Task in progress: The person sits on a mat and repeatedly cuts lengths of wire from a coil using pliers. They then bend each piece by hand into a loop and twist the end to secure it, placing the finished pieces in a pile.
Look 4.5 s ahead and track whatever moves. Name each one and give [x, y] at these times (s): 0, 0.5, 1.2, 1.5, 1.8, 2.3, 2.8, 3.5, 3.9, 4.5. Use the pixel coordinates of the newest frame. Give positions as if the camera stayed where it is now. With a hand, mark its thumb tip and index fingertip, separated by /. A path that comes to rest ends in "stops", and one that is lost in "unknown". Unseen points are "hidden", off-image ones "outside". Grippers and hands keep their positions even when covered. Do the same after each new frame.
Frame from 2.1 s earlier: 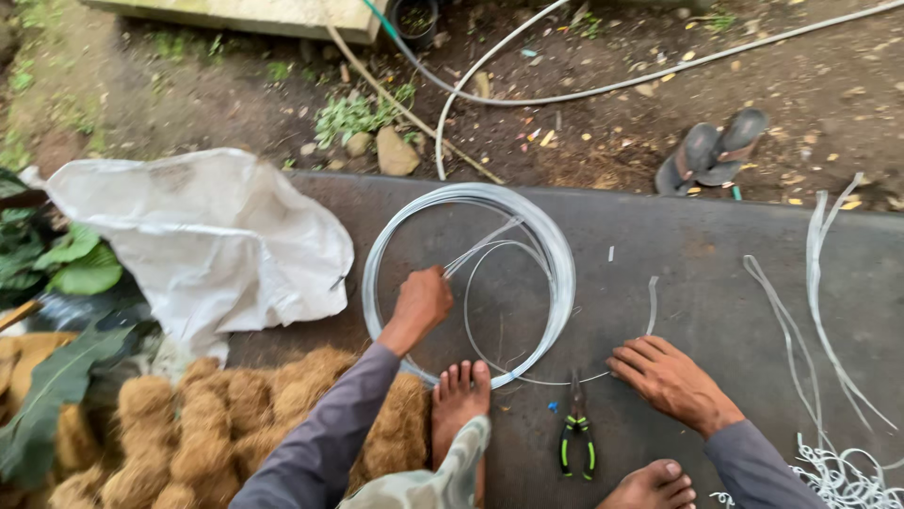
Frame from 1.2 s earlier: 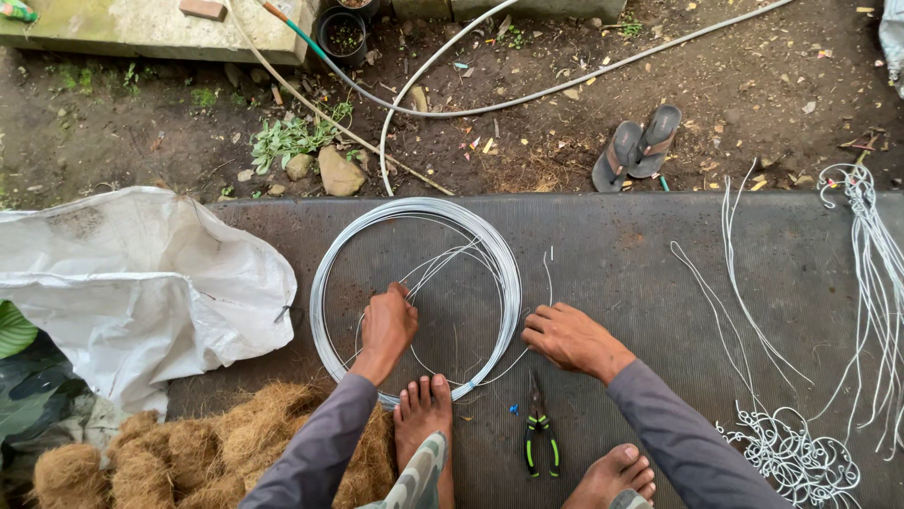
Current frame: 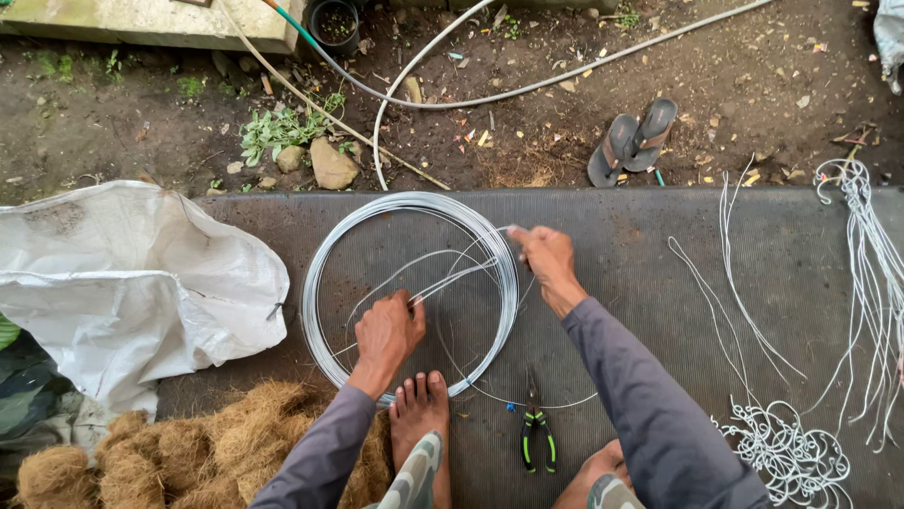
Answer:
long folded wire with looped end: [428, 291] [460, 313] [455, 305] [424, 264] [438, 276] [452, 267] [394, 243] [370, 117] [523, 148] [563, 207]
single thin wire strand: [506, 229] [524, 220] [553, 201] [546, 196] [558, 181] [557, 216] [711, 114] outside [658, 226] [617, 260]
left hand: [419, 301]/[407, 308] [465, 327]/[453, 319] [448, 308]/[452, 310] [429, 287]/[430, 288] [428, 282]/[437, 282] [451, 273]/[456, 278] [400, 258]/[400, 238] [377, 148]/[415, 146] [540, 144]/[572, 138] [582, 197]/[597, 193]
right hand: [513, 232]/[525, 249] [523, 218]/[534, 223] [573, 210]/[565, 215] [586, 219]/[578, 225] [598, 222]/[590, 229] [526, 236]/[517, 185] [716, 148]/[701, 148] [752, 271]/[752, 254] [538, 381]/[532, 364] [589, 387]/[581, 367]

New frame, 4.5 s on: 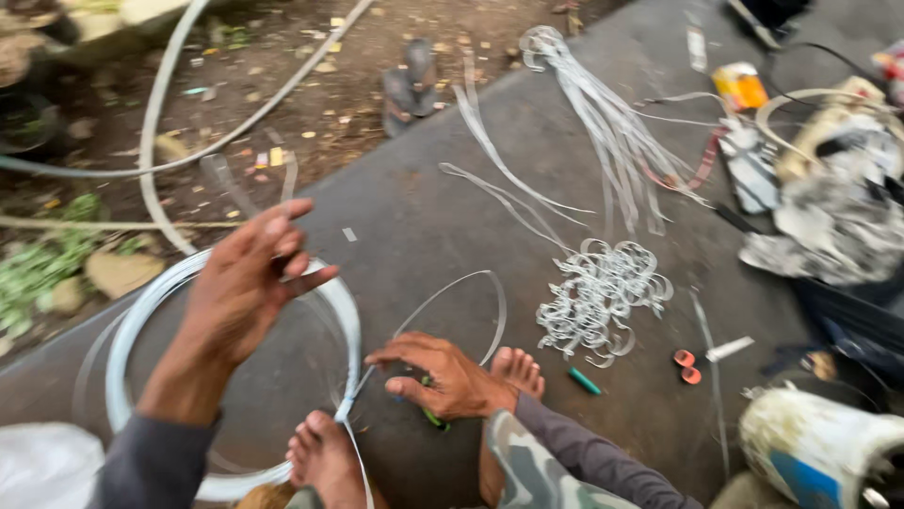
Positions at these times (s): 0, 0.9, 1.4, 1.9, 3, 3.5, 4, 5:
long folded wire with looped end: [275, 240] [273, 283] [270, 272] [242, 243] [242, 255] [242, 257] [267, 267] [361, 277]
single thin wire strand: [246, 272] [274, 300] [286, 299] [298, 291] [293, 302] [293, 308] [302, 316] [378, 330]
small curved wire hook: hidden [647, 306] [654, 283] [482, 315] [490, 324] [489, 326] [445, 348] [339, 254]
left hand: [278, 225]/[307, 207] [212, 207]/[228, 211] [187, 196]/[194, 194] [130, 178]/[151, 174] [130, 186]/[150, 181] [132, 189]/[155, 184] [191, 194]/[208, 195] [328, 224]/[352, 237]
right hand: [399, 375]/[390, 360] [634, 319]/[645, 294] [649, 290]/[640, 277] [488, 319]/[472, 295] [493, 321]/[479, 297] [494, 323]/[480, 308] [449, 343]/[435, 334] [352, 267]/[353, 244]

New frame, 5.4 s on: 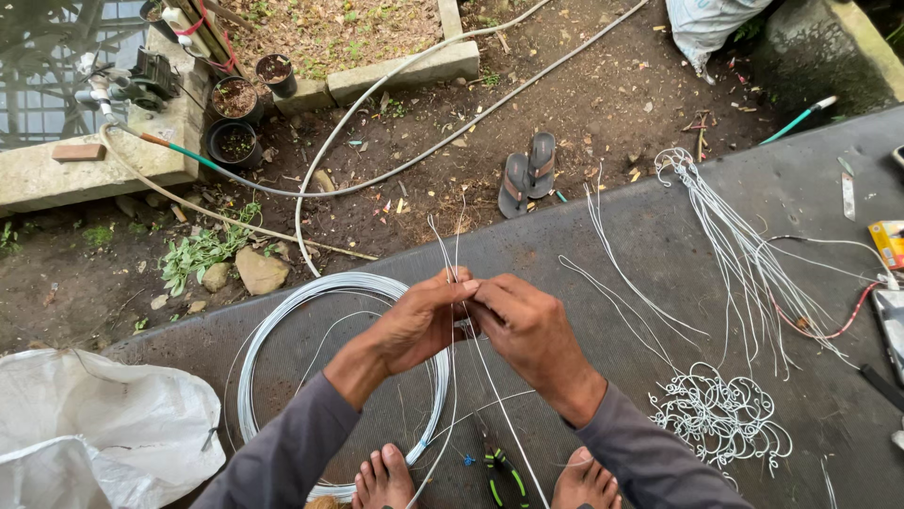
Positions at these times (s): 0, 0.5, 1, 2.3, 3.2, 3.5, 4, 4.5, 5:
long folded wire with looped end: [466, 318] [450, 316] [457, 307] [511, 284] [558, 246] [560, 236] [524, 222] [497, 275] [468, 288]
single thin wire strand: [453, 361] [429, 366] [433, 356] [425, 282] [427, 239] [400, 220] [432, 192] [479, 227] [445, 237]
small curved wire hook: [470, 300] [474, 320] [470, 307] [522, 282] [643, 179] [636, 162] [544, 199] [511, 256] [490, 264]
left hand: [470, 279]/[472, 288] [466, 284]/[486, 285] [450, 277]/[485, 290] [453, 321]/[445, 303] [417, 285]/[421, 246] [381, 274]/[396, 234] [393, 204]/[417, 188] [436, 230]/[457, 214] [421, 227]/[443, 214]
right hand: [471, 307]/[468, 292] [488, 303]/[485, 291] [485, 307]/[495, 306] [525, 293]/[545, 305] [650, 196]/[646, 171] [653, 163]/[645, 154] [553, 202]/[546, 196] [524, 267]/[520, 246] [502, 280]/[495, 256]

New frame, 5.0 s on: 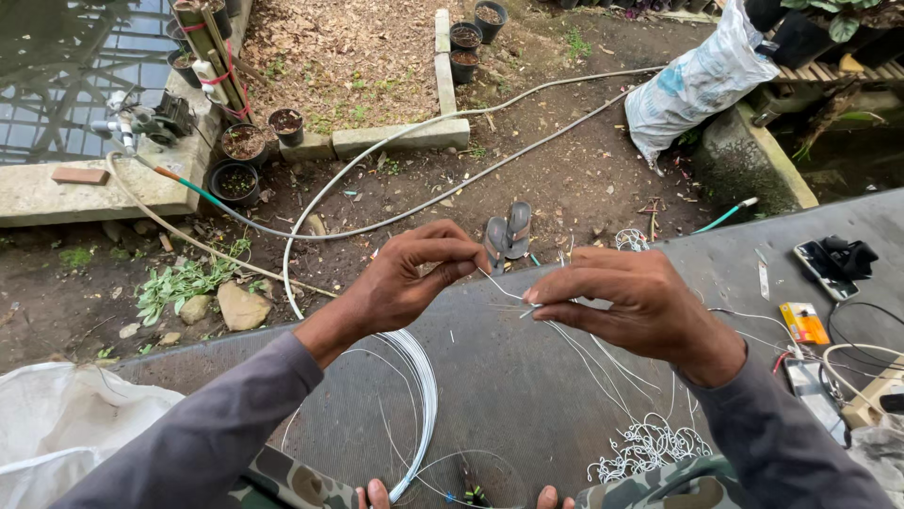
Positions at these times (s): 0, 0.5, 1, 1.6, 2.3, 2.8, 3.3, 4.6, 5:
single thin wire strand: [494, 283] [511, 299] [513, 313] [509, 310] [513, 281] [510, 266] hidden [510, 246] [509, 260]
small curved wire hook: [534, 305] [547, 316] [540, 331] [513, 321] [557, 275] [547, 258] [552, 262] [558, 251] [559, 268]
left hand: [471, 273]/[489, 265] [487, 283]/[506, 279] [492, 298]/[513, 293] [501, 309]/[510, 314] [520, 301]/[505, 273] [510, 277]/[513, 289] [509, 268]/[506, 281] [499, 249]/[505, 252] [509, 267]/[511, 276]
right hand: [542, 318]/[539, 299] [541, 333]/[546, 315] [546, 344]/[546, 327] [534, 338]/[516, 323] [528, 291]/[515, 267] [526, 269]/[514, 251] [526, 271]/[514, 253] [536, 248]/[542, 236] [521, 265]/[512, 245]

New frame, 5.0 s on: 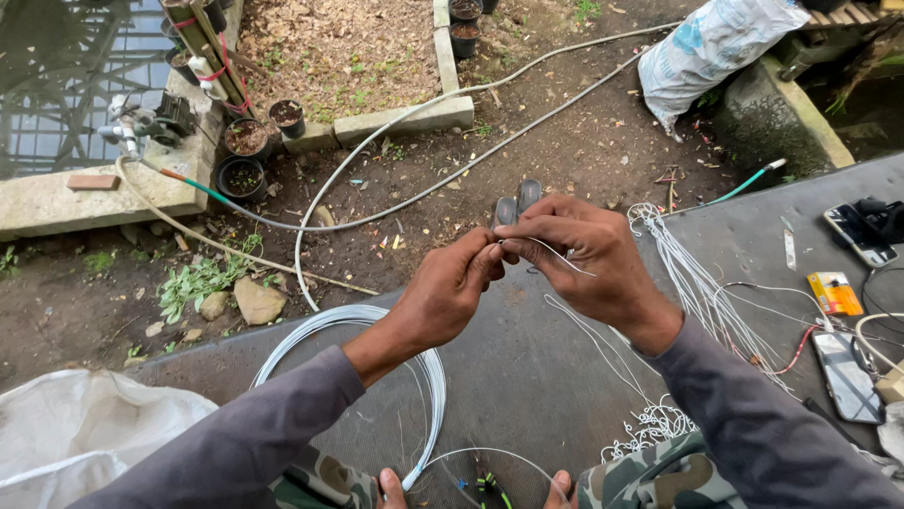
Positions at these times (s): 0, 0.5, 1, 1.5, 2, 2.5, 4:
single thin wire strand: [499, 245] [498, 247] [490, 244] [494, 232] [472, 232] [521, 274] [509, 270]
small curved wire hook: [548, 250] [545, 242] [554, 236] [545, 253] [501, 201] [547, 300] [530, 244]
left hand: [500, 252]/[503, 260] [500, 256]/[503, 246] [489, 254]/[498, 264] [486, 242]/[482, 258] [462, 212]/[466, 239] [513, 295]/[501, 317] [494, 241]/[491, 272]
right hand: [509, 249]/[499, 229] [515, 243]/[507, 229] [513, 237]/[509, 223] [518, 241]/[510, 220] [496, 267]/[485, 261] [540, 259]/[535, 249] [535, 271]/[535, 247]

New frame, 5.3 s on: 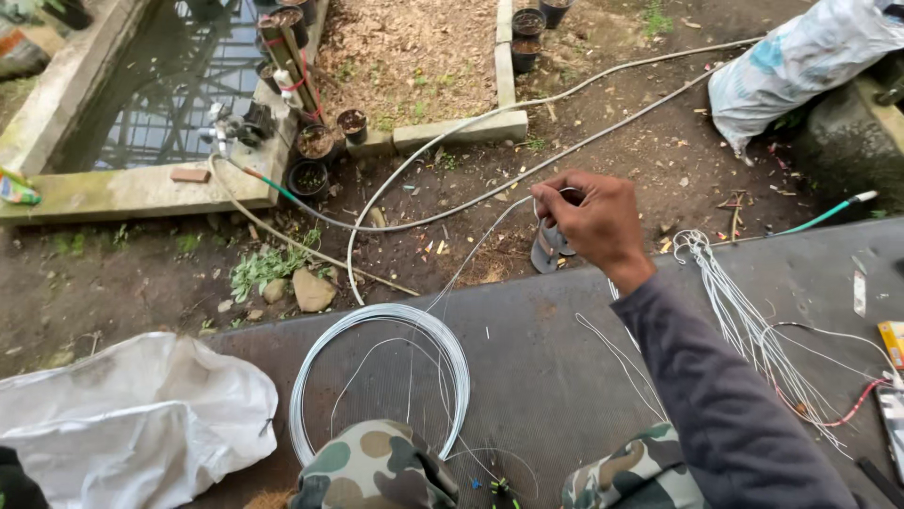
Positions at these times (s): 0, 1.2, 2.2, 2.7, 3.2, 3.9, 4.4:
single thin wire strand: [487, 233] hidden hidden hidden [541, 252] [512, 248] hidden
small curved wire hook: [554, 195] [528, 237] [560, 233] [561, 234] [569, 232] [550, 242] [544, 246]
left hand: [209, 441]/[212, 431] [533, 258]/[525, 223] [517, 245]/[519, 196] [520, 242]/[524, 225] [529, 252]/[517, 232] [523, 248]/[533, 263] [528, 251]/[533, 237]
right hand: [536, 187]/[534, 190] [527, 236]/[529, 232] [535, 236]/[542, 254] [537, 233]/[541, 255] [543, 228]/[551, 250] [530, 240]/[541, 249] [549, 234]/[549, 253]

